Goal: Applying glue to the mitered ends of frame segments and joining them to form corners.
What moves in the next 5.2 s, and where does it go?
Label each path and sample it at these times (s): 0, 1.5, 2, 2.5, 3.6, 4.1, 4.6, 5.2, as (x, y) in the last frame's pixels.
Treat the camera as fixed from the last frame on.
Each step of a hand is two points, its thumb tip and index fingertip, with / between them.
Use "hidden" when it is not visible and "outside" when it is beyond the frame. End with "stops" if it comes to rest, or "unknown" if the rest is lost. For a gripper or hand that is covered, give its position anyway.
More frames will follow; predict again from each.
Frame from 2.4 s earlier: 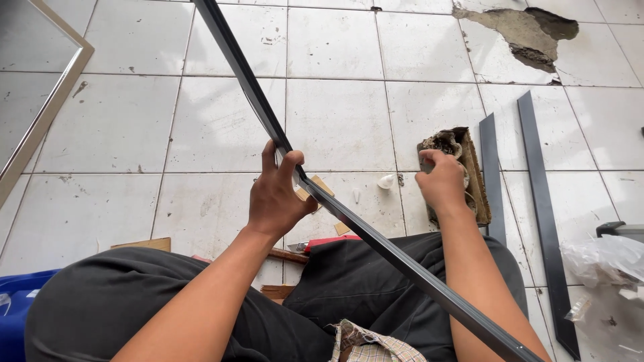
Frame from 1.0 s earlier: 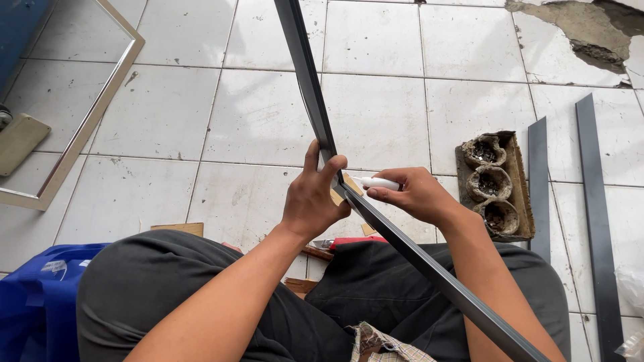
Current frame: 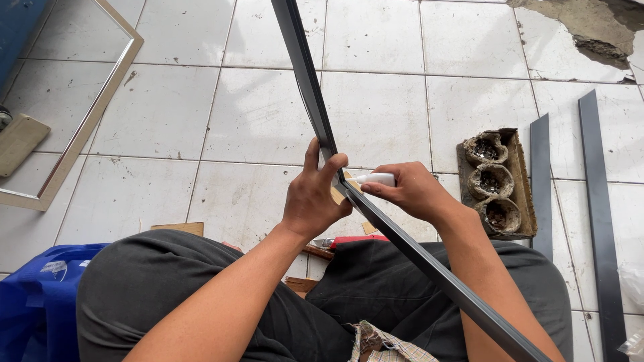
L-shaped dark grey frame corner: (341, 181) (340, 182) (340, 182) (337, 178) (351, 180) (362, 183) (355, 190) (358, 195)
small white glue bottle: (376, 180) (375, 180) (414, 152) (414, 177) hidden hidden hidden hidden
left hand: (347, 194)/(344, 164) (347, 195)/(345, 165) (346, 195)/(345, 163) (344, 193)/(342, 159) (326, 160)/(308, 137) (334, 174)/(320, 136) (332, 152)/(321, 150) (325, 145)/(317, 161)
right hand: (365, 188)/(367, 186) (366, 188)/(367, 190) (408, 157)/(409, 153) (426, 186)/(416, 163) (391, 170)/(382, 160) (411, 163)/(400, 151) (406, 168)/(395, 153) (401, 168)/(392, 173)

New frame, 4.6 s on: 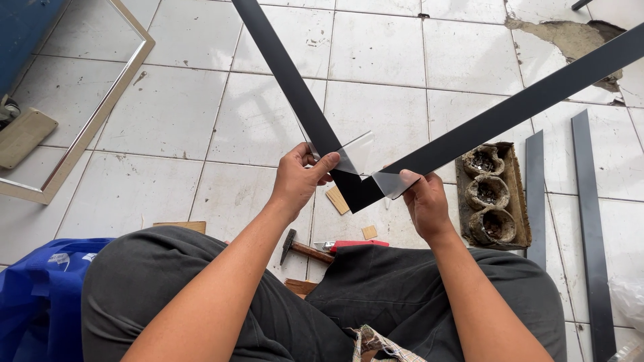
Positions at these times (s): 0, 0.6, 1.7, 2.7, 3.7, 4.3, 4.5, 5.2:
right hand: (409, 174)/(398, 160) (404, 174)/(395, 179) (400, 173)/(401, 187) (401, 173)/(404, 188) (400, 174)/(405, 190) (400, 174)/(402, 188) (403, 177)/(405, 190) (401, 171)/(403, 184)

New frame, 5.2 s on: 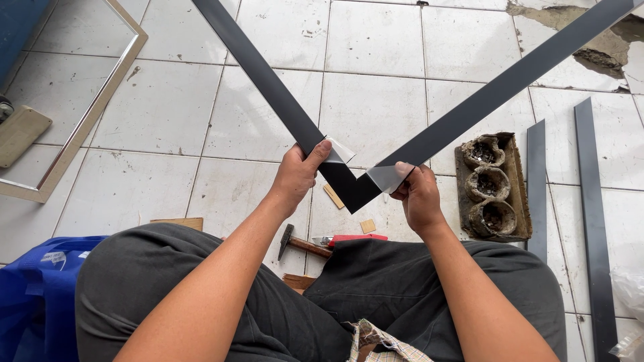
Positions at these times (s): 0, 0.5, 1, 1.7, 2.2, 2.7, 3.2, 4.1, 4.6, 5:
L-shaped dark grey frame corner: (355, 194) (365, 181) (380, 169) (368, 171) (341, 183) (351, 166) (349, 171) stops
small white glue bottle: hidden hidden hidden (416, 178) (413, 179) (411, 179) (380, 175) stops
left hand: (330, 138)/(322, 155) (314, 134)/(312, 141) (322, 135)/(326, 141) (381, 184)/(370, 147) (331, 154)/(330, 151) (300, 140)/(300, 139) (298, 153)/(295, 152) stops
right hand: (399, 164)/(401, 178) (413, 158)/(413, 175) (420, 157)/(414, 168) (360, 170)/(366, 168) (385, 174)/(371, 149) (408, 178)/(405, 172) (373, 185)/(375, 181) stops

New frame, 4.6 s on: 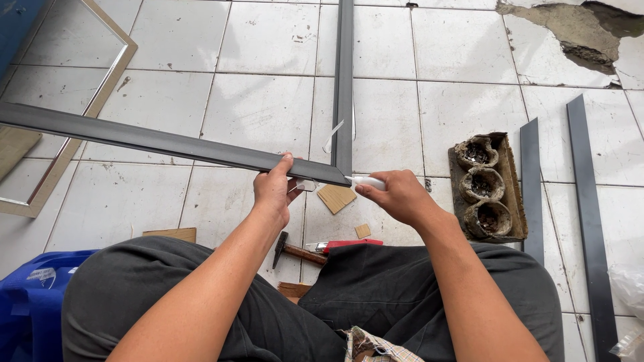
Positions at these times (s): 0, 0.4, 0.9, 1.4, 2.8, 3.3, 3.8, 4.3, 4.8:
L-shaped dark grey frame corner: (342, 177) (342, 176) (345, 173) (346, 170) (359, 183) (355, 193) stops
small white glue bottle: (368, 182) (369, 183) (389, 173) (405, 190) hidden hidden hidden hidden hidden
left hand: (288, 160)/(287, 161) (288, 160)/(285, 162) (288, 157)/(286, 161) (288, 155)/(283, 163) (334, 152)/(335, 142) (301, 141)/(310, 152) (303, 154)/(302, 160) stops
right hand: (359, 188)/(364, 189) (359, 188)/(366, 191) (381, 171)/(379, 183) (409, 201)/(399, 188) (368, 172)/(377, 182) (404, 164)/(408, 181) (395, 168)/(397, 181) (388, 170)/(386, 182) (386, 173)/(386, 183)

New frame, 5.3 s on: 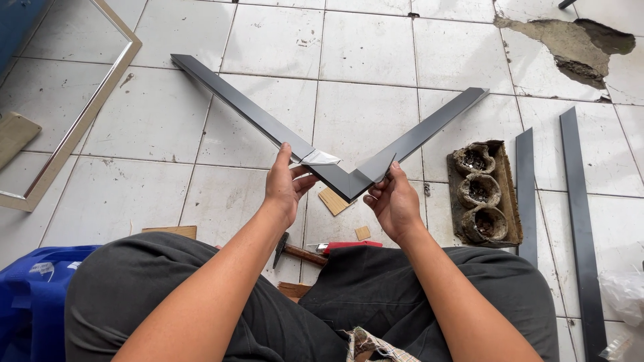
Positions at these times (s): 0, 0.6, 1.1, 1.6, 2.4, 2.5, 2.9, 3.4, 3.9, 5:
L-shaped dark grey frame corner: (350, 187) (355, 168) stops
long dark grey frame strip: (582, 230) (582, 230) (582, 230) (582, 230) (582, 230) (582, 230) (582, 230) (582, 230) (573, 219) (348, 179)
square plywood piece: (335, 201) (335, 201) (337, 199) (331, 220) (331, 212) (333, 214) (343, 223) stops
left hand: (285, 143)/(297, 155) (304, 151)/(297, 159) (340, 243)/(338, 210) (336, 235)/(329, 221) (345, 243)/(346, 227) (352, 246)/(358, 228) (477, 312)/(490, 291) outside outside (273, 205)/(277, 175)
right hand: (396, 162)/(384, 176) (370, 181)/(361, 173) (377, 176)/(372, 167) (362, 199)/(361, 188) (361, 234)/(355, 230) (376, 228)/(369, 222) (616, 294)/(601, 277) (598, 345)/(610, 315) (634, 326)/(640, 326) (509, 197)/(485, 204)

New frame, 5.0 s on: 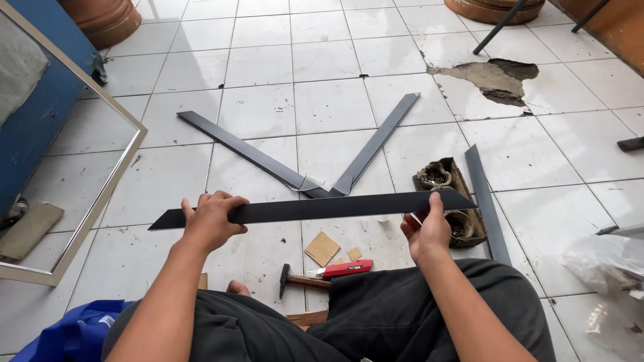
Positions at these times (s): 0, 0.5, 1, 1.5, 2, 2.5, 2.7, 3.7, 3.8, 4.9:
long dark grey frame strip: (317, 208) (286, 176) (254, 166) (245, 161) (246, 156) (244, 163) (244, 165) (234, 164) (237, 165) (239, 165)
short dark grey frame strip: (489, 211) (489, 211) (489, 211) (489, 211) (489, 211) (489, 211) (489, 211) (489, 211) (489, 211) (511, 161)
left hand: (244, 231)/(245, 205) (297, 202)/(285, 205) (282, 210)/(273, 207) (303, 220)/(306, 198) (313, 214)/(312, 207) (289, 201)/(290, 202) (285, 202)/(286, 201) (287, 204)/(281, 219) (291, 206)/(283, 218) (309, 212)/(303, 212)
right hand: (437, 193)/(424, 205) (353, 210)/(341, 205) (308, 200)/(303, 204) (338, 193)/(307, 201) (340, 191)/(313, 198) (308, 218)/(317, 207) (313, 225)/(321, 208) (389, 158)/(378, 181) (415, 152)/(412, 163) (515, 169)/(511, 178)

